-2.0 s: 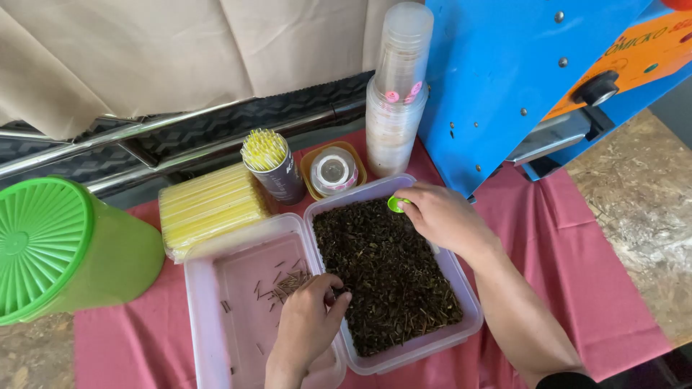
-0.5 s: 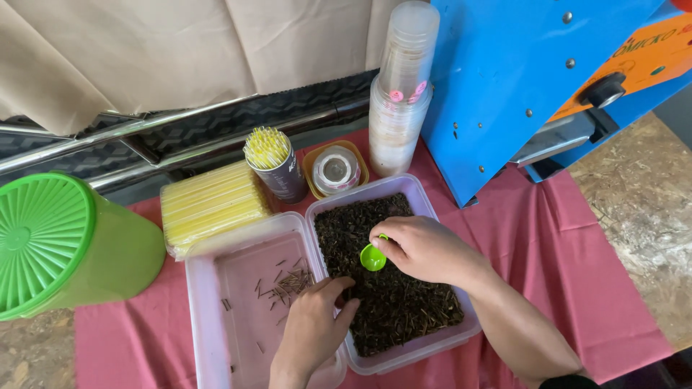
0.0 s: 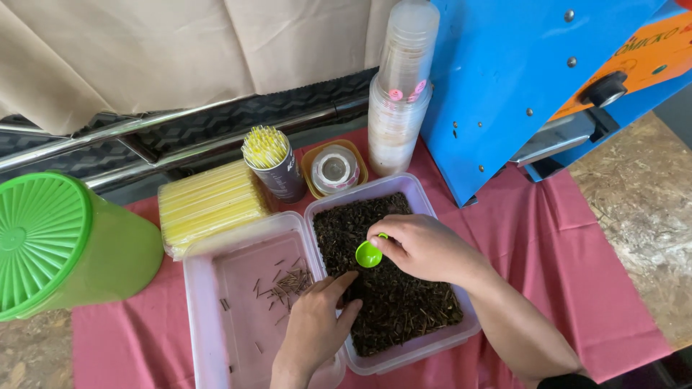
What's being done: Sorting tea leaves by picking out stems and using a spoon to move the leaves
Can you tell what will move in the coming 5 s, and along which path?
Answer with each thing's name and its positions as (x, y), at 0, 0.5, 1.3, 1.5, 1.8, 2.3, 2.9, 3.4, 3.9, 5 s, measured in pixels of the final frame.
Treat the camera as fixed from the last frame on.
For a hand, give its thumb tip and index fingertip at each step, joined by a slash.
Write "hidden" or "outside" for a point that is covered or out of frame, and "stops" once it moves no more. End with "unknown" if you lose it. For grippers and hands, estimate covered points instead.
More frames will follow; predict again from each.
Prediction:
small green plastic spoon: (370, 253) (377, 250) (378, 246) (374, 242) (365, 252) (356, 262) (385, 238) (386, 233) (385, 221) (384, 241)
left hand: (357, 302)/(355, 272) (360, 304)/(358, 270) (360, 303)/(352, 263) (356, 300)/(348, 264) (350, 286)/(346, 275) (343, 281)/(342, 292) (322, 288)/(325, 290) (298, 289)/(299, 303) (311, 292)/(305, 299) (352, 301)/(341, 309)
right hand: (373, 242)/(370, 242) (380, 226)/(376, 230) (382, 219)/(381, 227) (384, 214)/(379, 225) (379, 224)/(372, 232) (369, 241)/(360, 246) (393, 229)/(384, 229) (397, 225)/(385, 223) (397, 217)/(386, 212) (387, 227)/(382, 228)

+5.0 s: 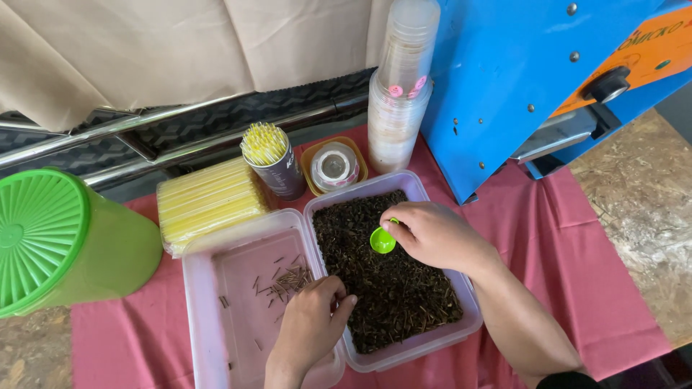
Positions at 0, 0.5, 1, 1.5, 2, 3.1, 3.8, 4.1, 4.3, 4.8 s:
small green plastic spoon: (383, 239) (384, 243) (380, 237) (404, 211) (396, 209) (385, 218) (384, 227) (388, 221) (390, 208) (392, 222)
right hand: (386, 224)/(381, 225) (387, 216)/(385, 222) (389, 210)/(386, 219) (411, 201)/(402, 199) (400, 202)/(392, 201) (387, 210)/(381, 210) (392, 213)/(384, 214) (394, 210)/(388, 211) stops

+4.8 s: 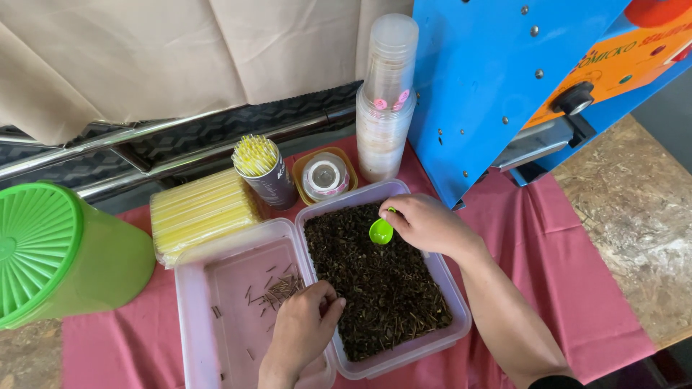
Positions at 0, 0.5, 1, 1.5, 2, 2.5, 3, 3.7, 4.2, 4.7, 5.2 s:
small green plastic spoon: (382, 230) (380, 231) (374, 243) (369, 250) (350, 270) (349, 273) (366, 229) (355, 229) (377, 214) (375, 235) (370, 202)
right hand: (386, 214)/(379, 215) (384, 208)/(381, 215) (383, 216)/(377, 224) (377, 222)/(372, 230) (357, 248)/(352, 254) (355, 253)/(349, 258) (377, 225)/(369, 220) (365, 233)/(356, 228) (389, 215)/(378, 208) (380, 237)/(373, 235) (380, 214)/(368, 204)

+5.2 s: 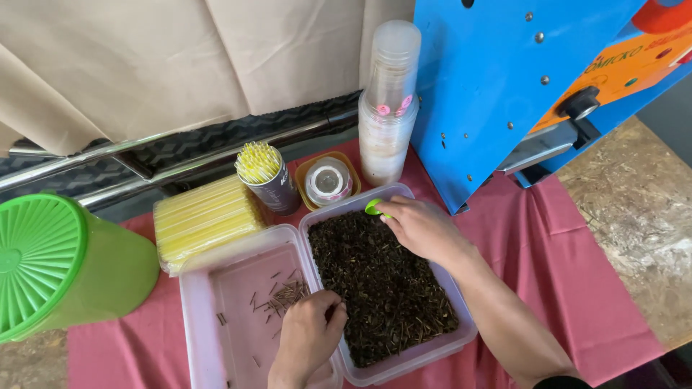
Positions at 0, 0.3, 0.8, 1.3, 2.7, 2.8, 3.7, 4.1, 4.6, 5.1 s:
small green plastic spoon: (374, 206) (361, 226) (365, 242) (385, 248) (394, 209) (398, 214) (353, 244) (352, 251) (364, 255) (408, 251)
right hand: (384, 218)/(371, 209) (369, 238)/(357, 227) (379, 247)/(367, 240) (403, 249)/(387, 241) (406, 209)/(396, 202) (405, 212)/(399, 209) (367, 238)/(356, 234) (364, 242)/(356, 240) (379, 234)/(371, 238) (410, 234)/(406, 237)

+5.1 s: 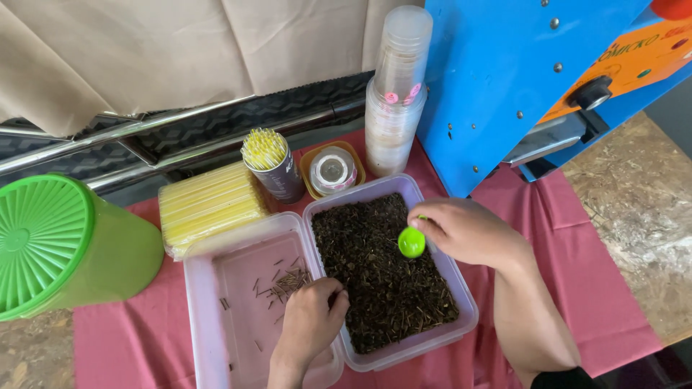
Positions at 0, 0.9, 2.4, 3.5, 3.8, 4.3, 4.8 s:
small green plastic spoon: (411, 241) (389, 247) (404, 248) (408, 251) (414, 230) (410, 224) (416, 225)
right hand: (413, 224)/(409, 227) (391, 243)/(383, 244) (400, 228)/(408, 237) (409, 232)/(412, 239) (426, 224)/(425, 227) (422, 218)/(419, 220) (430, 215)/(424, 219)

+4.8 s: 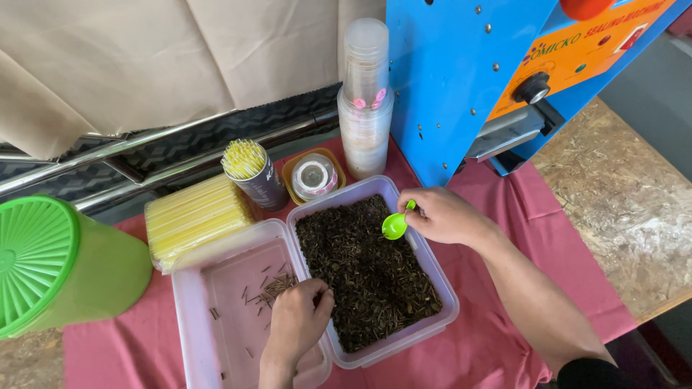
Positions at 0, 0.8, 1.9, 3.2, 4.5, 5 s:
small green plastic spoon: (396, 224) (389, 215) (381, 262) (368, 237) (349, 235) (335, 253)
left hand: (326, 294)/(328, 305) (325, 296)/(327, 304) (325, 295)/(328, 305) (328, 294)/(326, 301) (312, 269)/(312, 278) (328, 268)/(318, 286)
right hand: (407, 213)/(402, 217) (403, 208)/(394, 205) (387, 246)/(384, 248) (379, 215)/(373, 217) (367, 213)/(359, 217) (346, 236)/(341, 240)

